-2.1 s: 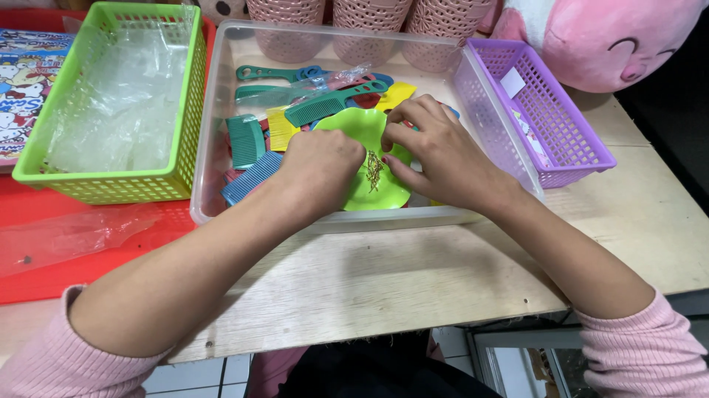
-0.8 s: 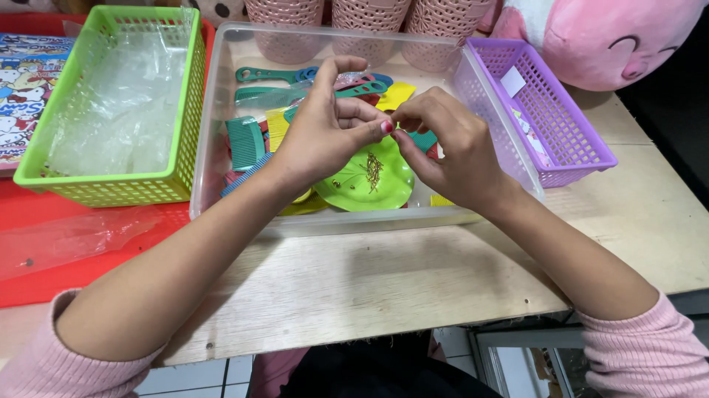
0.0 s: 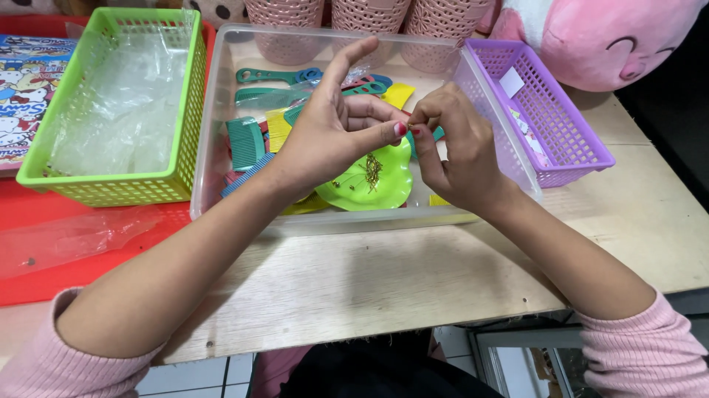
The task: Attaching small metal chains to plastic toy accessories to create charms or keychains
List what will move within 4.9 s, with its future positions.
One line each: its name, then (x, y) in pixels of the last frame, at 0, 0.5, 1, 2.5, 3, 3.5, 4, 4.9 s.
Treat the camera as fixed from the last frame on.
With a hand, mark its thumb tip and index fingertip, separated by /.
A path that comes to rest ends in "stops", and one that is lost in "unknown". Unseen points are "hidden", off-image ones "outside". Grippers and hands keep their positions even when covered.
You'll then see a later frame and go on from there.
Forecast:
small gold metal chain: (408, 126) (407, 124) (409, 126) (401, 141) (403, 141) (395, 132) (409, 131) (395, 133)
left hand: (402, 128)/(378, 46) (404, 128)/(377, 50) (406, 129)/(382, 43) (402, 152)/(403, 47) (408, 137)/(400, 76) (390, 141)/(385, 83) (406, 130)/(405, 68) (391, 138)/(374, 66)
right hand: (419, 122)/(418, 126) (416, 121)/(411, 124) (413, 125)/(413, 127) (410, 149)/(401, 150) (406, 141)/(404, 134) (401, 134)/(398, 129) (414, 129)/(412, 130) (398, 131)/(397, 125)

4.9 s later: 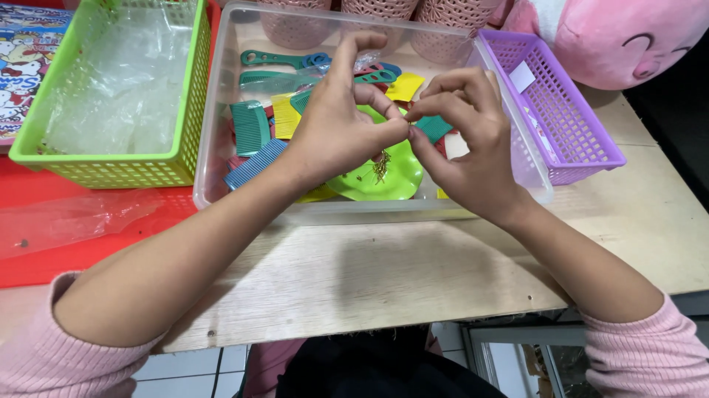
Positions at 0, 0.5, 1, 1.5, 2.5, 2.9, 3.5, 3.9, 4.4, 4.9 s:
small gold metal chain: (408, 123) (420, 148) (404, 130) (407, 134) (411, 126) (416, 117) (422, 111) (424, 97) (399, 127) (399, 141)
left hand: (403, 128)/(389, 51) (418, 147)/(430, 93) (394, 126)/(384, 59) (400, 132)/(403, 67) (402, 128)/(409, 105) (408, 120)/(401, 106) (412, 112)/(398, 111) (397, 104)/(398, 102) (366, 150)/(378, 133) (362, 193)/(353, 158)
right hand: (411, 121)/(411, 115) (418, 149)/(422, 150) (408, 126)/(410, 128) (413, 128)/(411, 128) (416, 125)/(419, 128) (425, 112)/(436, 114) (431, 105)/(429, 110) (437, 94)/(439, 99) (404, 121)/(399, 117) (409, 128)/(402, 119)

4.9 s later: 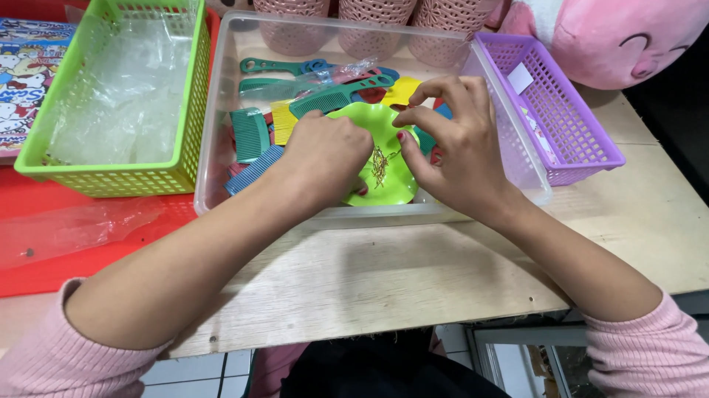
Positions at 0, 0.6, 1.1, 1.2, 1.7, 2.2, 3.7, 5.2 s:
small gold metal chain: (395, 144) (391, 147) (390, 148) (390, 149) (387, 150) (384, 150) (382, 146) (409, 124)
left hand: (361, 195)/(351, 162) (356, 184)/(352, 164) (345, 164)/(355, 170) (345, 167)/(355, 171) (342, 180)/(342, 178) (333, 185)/(330, 193) (334, 179)/(343, 188) (405, 120)/(412, 120)
right hand: (405, 131)/(398, 123) (398, 133)/(398, 127) (396, 131)/(395, 132) (397, 133)/(395, 133) (396, 133)/(393, 122) (395, 138)/(390, 125) (396, 140)/(391, 133) (413, 119)/(416, 126)

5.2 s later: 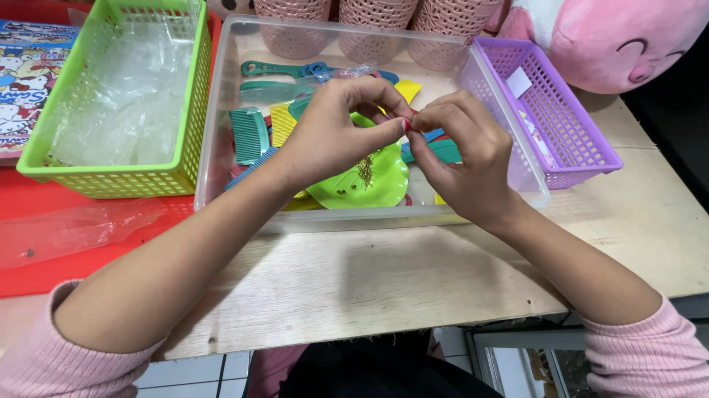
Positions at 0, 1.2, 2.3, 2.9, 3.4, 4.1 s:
small gold metal chain: (409, 126) (410, 134) (419, 117) (421, 117) (418, 127) (423, 120)
tiny metal chain clasp: (407, 123) hidden (418, 116) hidden hidden (421, 118)
left hand: (405, 122)/(412, 122) (422, 145)/(428, 142) (411, 115)/(411, 119) (416, 115)/(410, 116) (414, 126)/(413, 132) (414, 116)/(413, 126)
right hand: (413, 122)/(416, 128) (424, 145)/(427, 142) (422, 117)/(425, 114) (420, 119)/(417, 117) (417, 126)/(413, 134) (427, 119)/(432, 117)

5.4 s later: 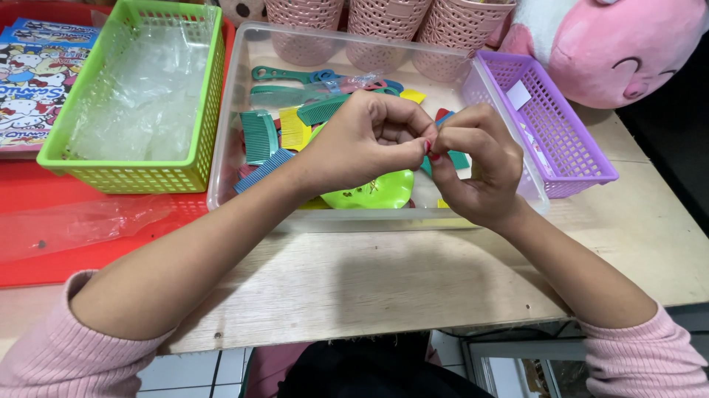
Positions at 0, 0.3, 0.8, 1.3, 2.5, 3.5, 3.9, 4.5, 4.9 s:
small gold metal chain: (431, 149) (433, 142) (436, 144) (440, 137) (430, 163) (424, 122) (427, 126) (435, 165) (440, 152)
tiny metal chain clasp: hidden (433, 141) (435, 144) (440, 136) hidden (425, 121) (427, 125) hidden hidden
left hand: (430, 148)/(436, 152) (431, 140)/(433, 145) (433, 145)/(435, 148) (433, 139)/(438, 139) (431, 162)/(427, 162) (410, 129)/(417, 128) (421, 128)/(418, 134) (439, 156)/(432, 173) (439, 145)/(434, 154)
right hand: (435, 149)/(438, 146) (438, 145)/(453, 132) (444, 150)/(499, 141) (446, 140)/(498, 125) (432, 167)/(468, 168) (438, 149)/(421, 76) (458, 96)/(448, 83) (440, 168)/(438, 158) (443, 148)/(442, 144)

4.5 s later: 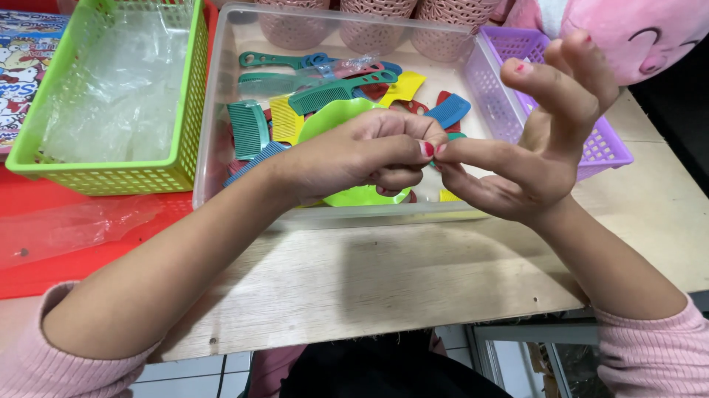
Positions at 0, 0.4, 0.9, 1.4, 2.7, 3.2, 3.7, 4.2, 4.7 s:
small gold metal chain: (434, 158) (440, 143) (440, 140) (434, 169) (434, 134) (434, 119) (437, 121) (423, 134) (417, 124)
left hand: (438, 149)/(430, 167) (438, 136)/(432, 145) (440, 139)/(441, 139) (433, 171)/(428, 171) (432, 118)/(437, 118) (430, 117)/(436, 111) (433, 122)/(436, 118) (419, 137)/(393, 93) (410, 128)/(396, 83)
right hand: (440, 161)/(438, 149) (442, 139)/(442, 134) (446, 131)/(448, 132) (438, 177)/(438, 152) (449, 137)/(459, 115) (439, 113)/(436, 107) (453, 114)/(446, 116) (436, 123)/(435, 128) (425, 113)/(426, 116)

